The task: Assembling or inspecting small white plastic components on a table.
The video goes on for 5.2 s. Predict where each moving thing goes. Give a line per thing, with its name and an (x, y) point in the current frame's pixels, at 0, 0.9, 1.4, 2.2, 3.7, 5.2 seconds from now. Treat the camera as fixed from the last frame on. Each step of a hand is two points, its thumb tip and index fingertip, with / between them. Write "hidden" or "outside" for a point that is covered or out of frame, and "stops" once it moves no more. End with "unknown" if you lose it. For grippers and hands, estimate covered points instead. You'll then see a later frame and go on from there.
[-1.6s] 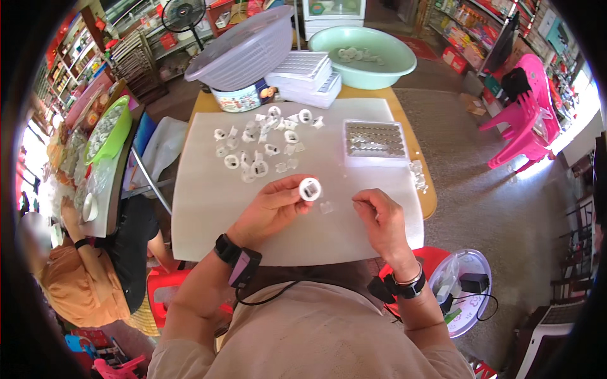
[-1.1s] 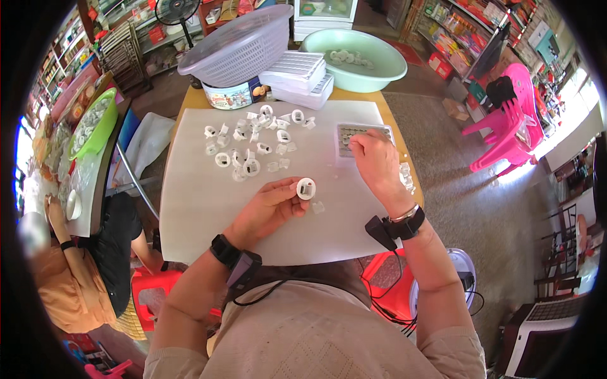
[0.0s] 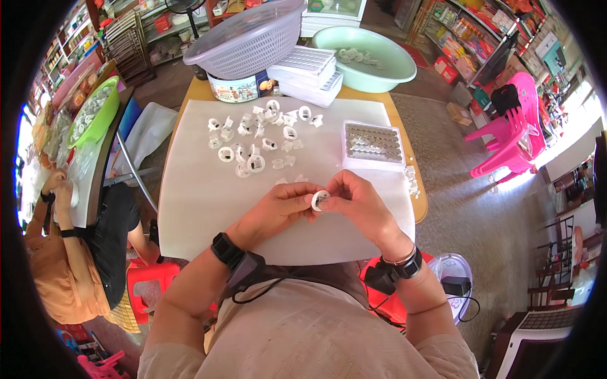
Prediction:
round white plastic housing: (321, 201) (315, 186) (316, 190) (319, 200) (316, 196) (311, 178)
left hand: (311, 195)/(326, 191) (304, 186)/(320, 181) (307, 189)/(322, 183) (312, 197)/(325, 191) (312, 189)/(324, 187) (301, 181)/(313, 173)
right hand: (325, 199)/(328, 191) (332, 188)/(335, 184) (326, 193)/(328, 189) (327, 197)/(327, 190) (321, 205)/(322, 184) (348, 203)/(348, 201)

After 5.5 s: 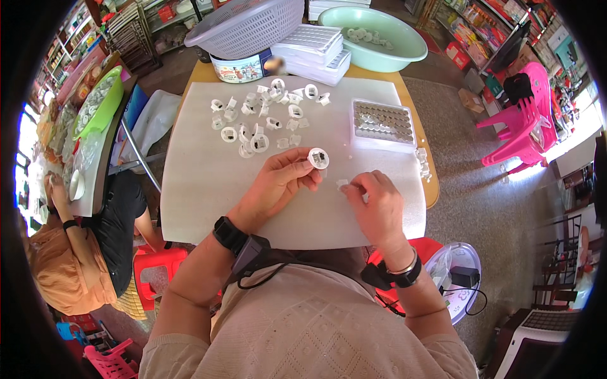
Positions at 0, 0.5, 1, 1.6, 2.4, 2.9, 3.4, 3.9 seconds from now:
round white plastic housing: (319, 158) (324, 166) (329, 176) (330, 177) (330, 177) (337, 180) hidden hidden
small translucent plastic cover: (342, 185) (337, 182) (331, 178) (331, 179) (329, 179) (336, 182) hidden hidden
left hand: (307, 162)/(321, 153) (314, 169)/(327, 160) (321, 182)/(335, 171) (322, 182)/(334, 170) (322, 182)/(326, 171) (326, 187)/(330, 175) (325, 182)/(331, 177) (239, 103)/(229, 90)
right hand: (352, 188)/(358, 186) (360, 192)/(361, 187) (341, 186)/(343, 177) (341, 187)/(344, 179) (336, 182)/(342, 171) (347, 183)/(349, 175) (387, 70)/(382, 63) (357, 175)/(351, 171)

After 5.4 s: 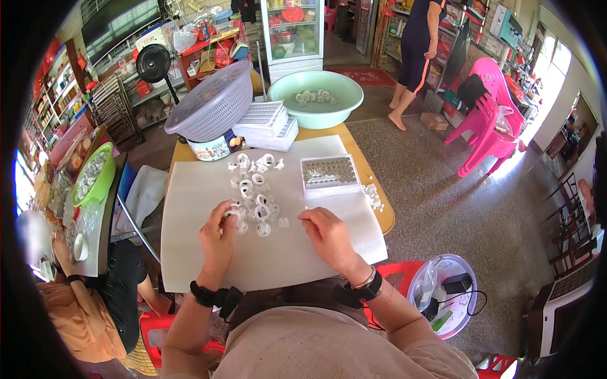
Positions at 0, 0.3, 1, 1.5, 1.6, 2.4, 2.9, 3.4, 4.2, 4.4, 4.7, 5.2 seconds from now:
round white plastic housing: (230, 214) (269, 227) (277, 225) (279, 230) (279, 229) (281, 236) (284, 229) (291, 230) (295, 236) stops
left hand: (235, 220)/(235, 209) (270, 231)/(272, 221) (270, 229)/(277, 217) (271, 233)/(279, 221) (270, 232)/(279, 221) (273, 233)/(284, 227) (273, 227)/(282, 218) (282, 228)/(294, 221) (289, 234)/(301, 230) (289, 233)/(300, 228) unknown
right hand: (306, 222)/(301, 215) (281, 227)/(276, 216) (287, 225)/(285, 219) (290, 232)/(288, 226) (291, 232)/(288, 227) (335, 190)/(334, 187) (347, 177)/(347, 178) (301, 229)/(302, 224) (340, 194)/(341, 192) (358, 176)/(357, 175) (351, 177)/(349, 174) (344, 181)/(343, 178)

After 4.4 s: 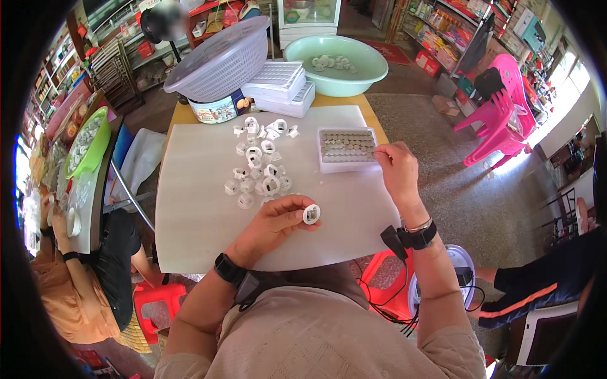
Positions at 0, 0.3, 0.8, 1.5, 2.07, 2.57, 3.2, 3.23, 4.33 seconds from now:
right hand: (379, 154)/(378, 152) (371, 153)/(369, 150) (365, 157)/(363, 154) (318, 214)/(317, 208) (319, 220)/(317, 209) (319, 224)/(318, 214) (319, 219)/(319, 210) stops

